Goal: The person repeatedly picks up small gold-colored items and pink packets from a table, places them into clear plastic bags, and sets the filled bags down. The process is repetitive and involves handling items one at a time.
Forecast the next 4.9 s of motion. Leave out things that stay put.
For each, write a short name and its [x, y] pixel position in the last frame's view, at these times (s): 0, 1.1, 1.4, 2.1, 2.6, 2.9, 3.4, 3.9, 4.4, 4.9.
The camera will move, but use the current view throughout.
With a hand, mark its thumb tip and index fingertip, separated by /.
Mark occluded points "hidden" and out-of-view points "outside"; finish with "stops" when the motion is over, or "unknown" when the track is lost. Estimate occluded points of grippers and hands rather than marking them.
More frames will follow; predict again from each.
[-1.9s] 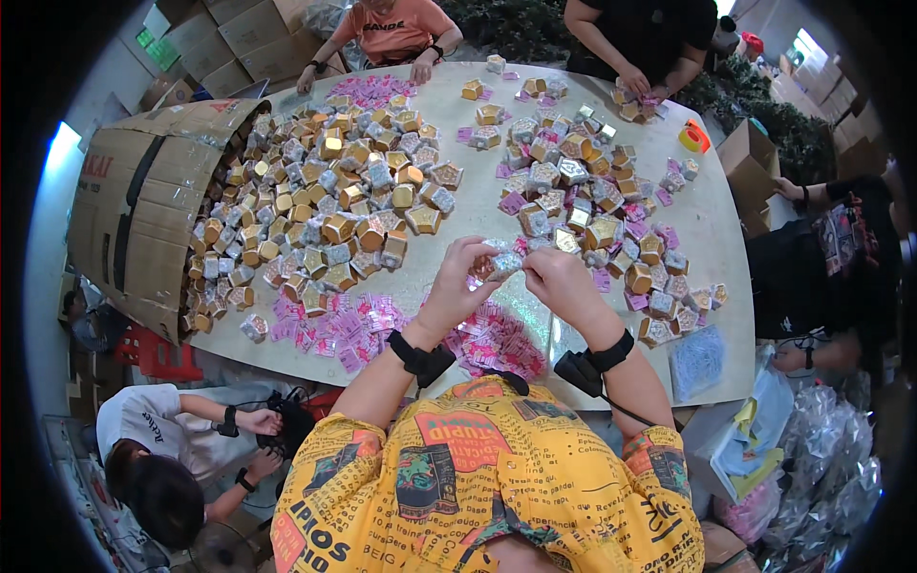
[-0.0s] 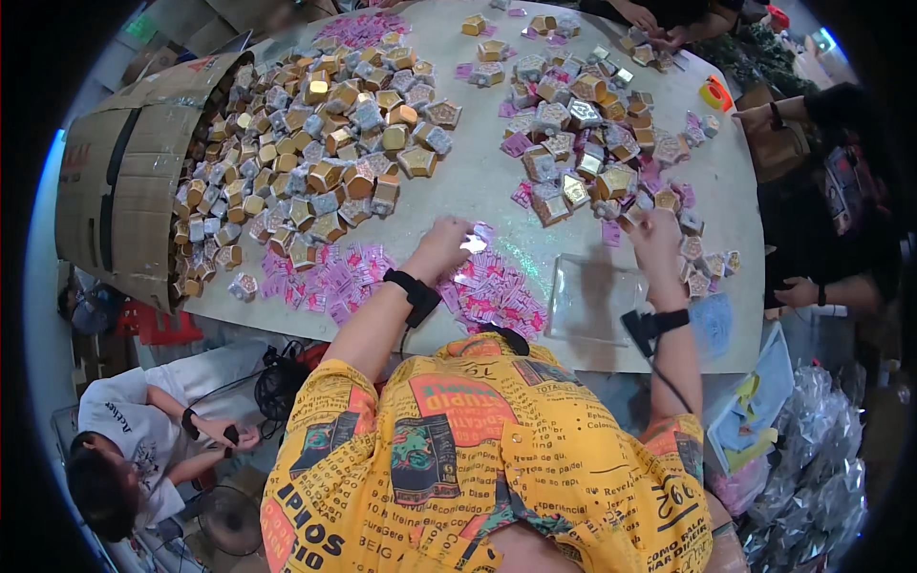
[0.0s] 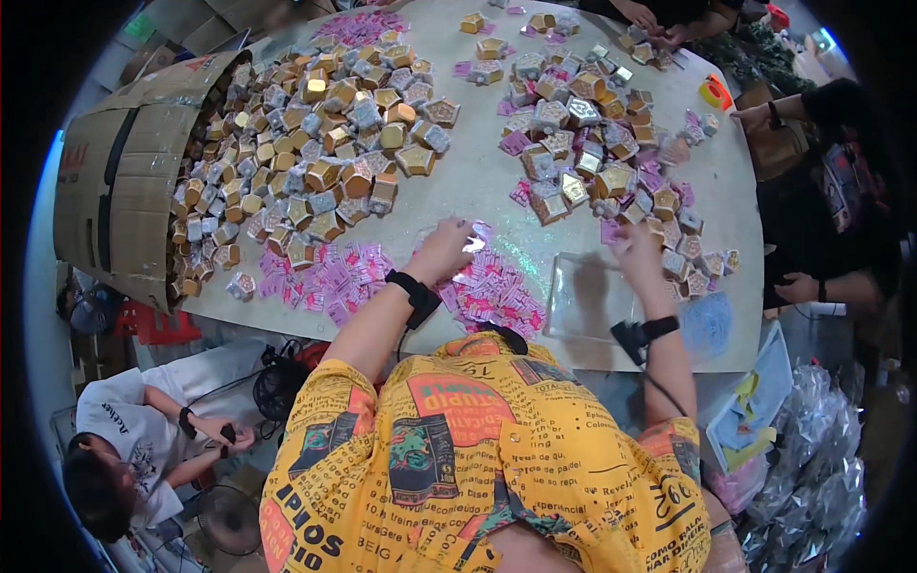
left hand: [472, 256]/[472, 232] [485, 253]/[482, 247] [487, 247]/[484, 246] [485, 237]/[491, 239] [485, 227]/[493, 236] [517, 255]/[521, 244] [510, 236]/[513, 237] [504, 255]/[507, 242] [493, 257]/[489, 255] [475, 236]/[471, 236]
right hand: [614, 245]/[620, 233] [557, 294]/[559, 294] [574, 295]/[576, 295] [590, 280]/[588, 269] [522, 267]/[527, 260] [533, 259]/[539, 251] [529, 249]/[521, 242] [522, 251]/[518, 254] [509, 261]/[509, 256] [519, 258]/[516, 253]

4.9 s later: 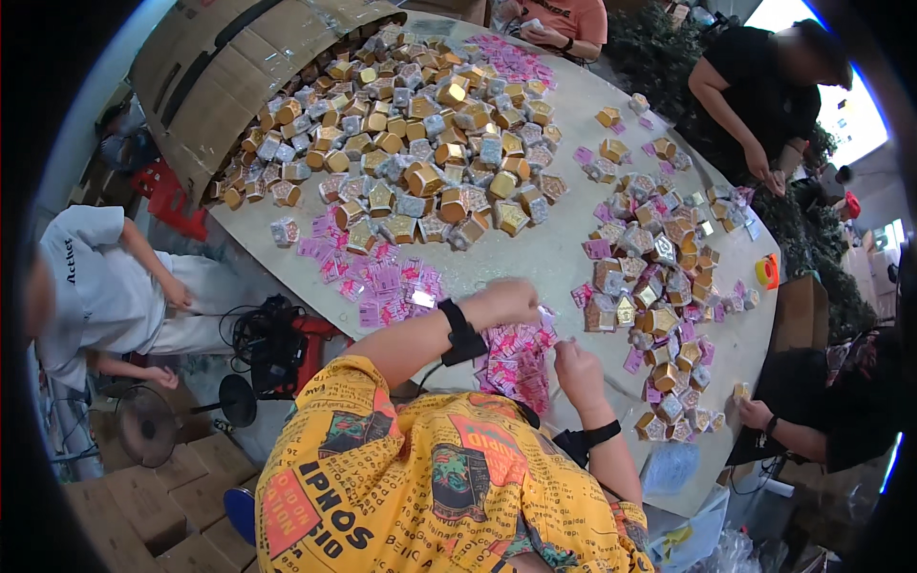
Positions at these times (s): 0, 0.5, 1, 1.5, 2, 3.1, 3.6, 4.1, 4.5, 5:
gold and silver house-shaped ornament: [467, 232] [479, 225] [520, 271] [527, 280] [527, 282] [529, 299] [540, 313] [645, 272] hidden hidden
left hand: [529, 314]/[524, 311] [490, 244]/[486, 235] [515, 245]/[528, 251] [522, 253]/[534, 259] [526, 254]/[530, 261] [535, 269]/[541, 278] [540, 287]/[540, 291] [539, 287]/[529, 280] [498, 400]/[538, 391] [488, 381]/[522, 379]
right hand: [559, 353]/[559, 348] [579, 348]/[581, 343] [555, 300]/[556, 299] [552, 304]/[557, 305] [555, 309]/[559, 311] [556, 329]/[554, 323] [551, 341]/[553, 346] [645, 315]/[650, 314] [582, 401]/[592, 388] [559, 386]/[567, 374]

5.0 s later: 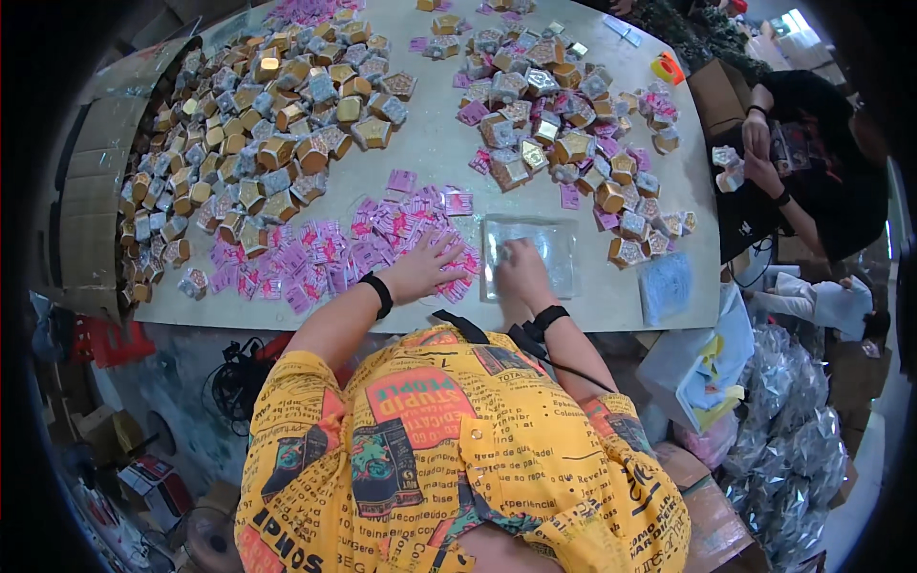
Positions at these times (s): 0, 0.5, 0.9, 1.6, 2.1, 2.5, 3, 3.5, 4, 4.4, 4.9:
small pink packet: hidden hidden hidden [420, 274] [425, 262] [433, 242] [425, 231] [398, 223] [397, 223] [446, 214] [440, 230]
left hand: [439, 292]/[469, 272] [437, 285]/[463, 260] [430, 290]/[445, 269] [414, 267]/[413, 267] [418, 258]/[415, 257] [423, 241]/[416, 244] [415, 243]/[416, 230] [388, 227]/[386, 227] [391, 237]/[389, 230] [425, 233]/[445, 215] [425, 252]/[424, 246]
right hand: [510, 259]/[512, 244] [547, 249]/[548, 251] [550, 255]/[553, 256] [426, 264]/[424, 257] [443, 252]/[441, 249] [446, 245]/[450, 244] [434, 249]/[435, 246] [409, 235]/[411, 234] [412, 227]/[410, 230] [444, 231]/[442, 234] [441, 246]/[442, 248]

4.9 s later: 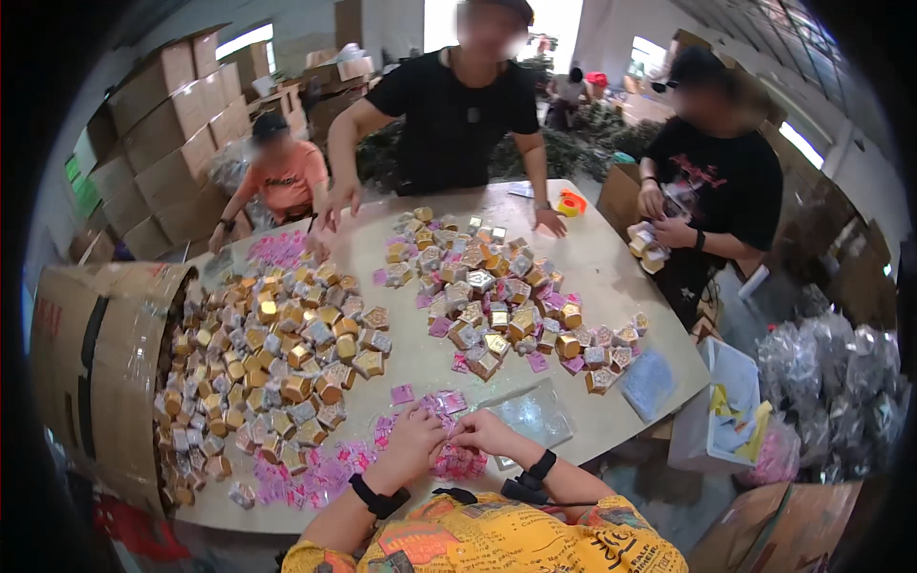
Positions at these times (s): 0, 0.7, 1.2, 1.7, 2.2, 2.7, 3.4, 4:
gold and silver house-shaped ornament: hidden hidden hidden hidden [284, 386] hidden hidden [339, 394]
small pink packet: [449, 427] hidden hidden hidden hidden hidden hidden [381, 404]
left hand: [443, 445]/[441, 441] [430, 450]/[433, 450] [372, 401]/[367, 403] [355, 366]/[345, 363] [287, 389]/[270, 392] unknown
right hand: [454, 438]/[455, 439] [443, 447]/[435, 446] [453, 424]/[448, 419] [448, 412]/[449, 408] [424, 404]/[422, 399] [423, 413]/[421, 412] [430, 424]/[426, 417] [400, 395]/[397, 391]

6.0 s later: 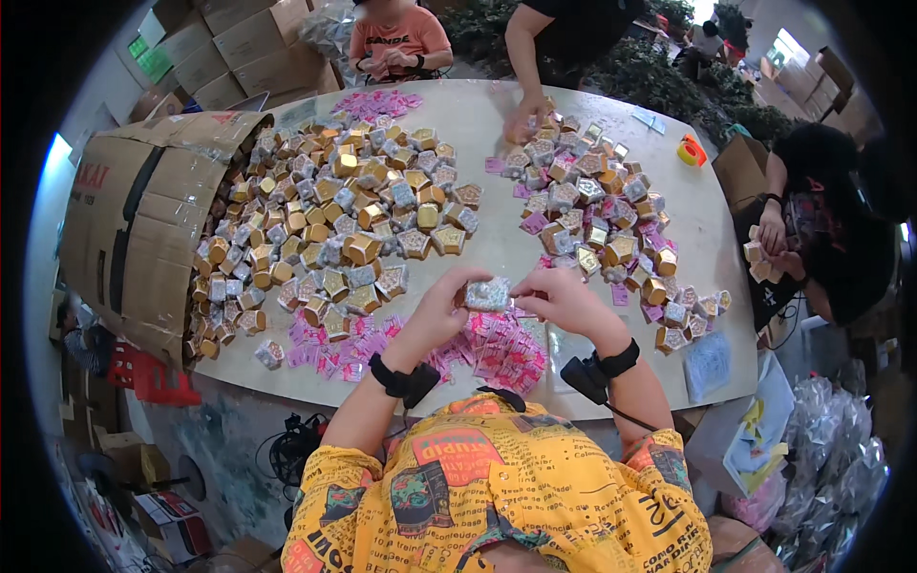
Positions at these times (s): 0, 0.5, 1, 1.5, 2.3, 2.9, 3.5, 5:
gold and silver house-shaped ornament: [487, 295] [513, 315] hidden hidden hidden hidden hidden hidden
gold and silver house-shaped ornament: [449, 241] [449, 241] [449, 241] [449, 241] [449, 241] [449, 241] [449, 241] [494, 254]
small pink packet: hidden hidden hidden [459, 278] [533, 313] [525, 303] [510, 324] hidden
left hand: [463, 307]/[490, 277] [493, 335]/[508, 303] [474, 286]/[462, 280] [463, 268]/[460, 273] [533, 316]/[541, 308] [509, 322]/[514, 317] [501, 328]/[499, 324] [474, 238]/[488, 246]
right hand: [520, 300]/[519, 297] [535, 314]/[538, 321] [567, 363]/[571, 357] [549, 353]/[550, 353] [549, 310]/[560, 310] [523, 314]/[518, 314] [510, 335]/[511, 336] [522, 277]/[522, 273]

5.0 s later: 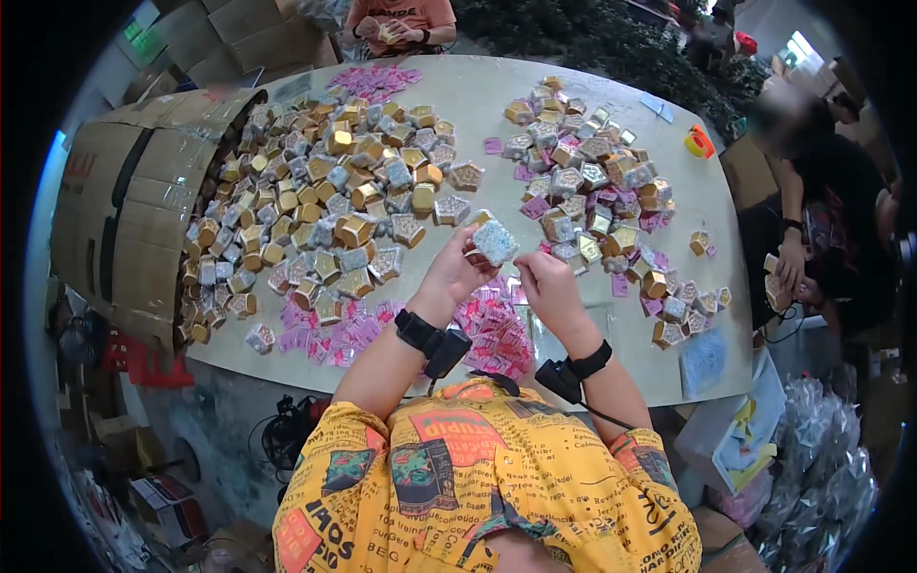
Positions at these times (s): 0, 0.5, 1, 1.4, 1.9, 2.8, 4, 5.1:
gold and silver house-shaped ornament: [491, 241] [492, 248] [502, 253] [502, 262] [596, 222] hidden hidden hidden
small pink packet: hidden hidden hidden hidden hidden hidden [476, 280] [501, 303]
left hand: [471, 224]/[485, 232] [470, 233]/[489, 246] [478, 241]/[492, 249] [483, 246]/[497, 256] [500, 265]/[491, 254] [488, 298]/[493, 282] [480, 292]/[474, 269] [490, 297]/[508, 307]
right hand: [521, 268]/[520, 264] [522, 276]/[524, 271] [526, 283]/[527, 277] [528, 287]/[528, 290] [603, 243]/[602, 240] [522, 330]/[522, 325] [552, 341]/[554, 338] [697, 483]/[705, 481]

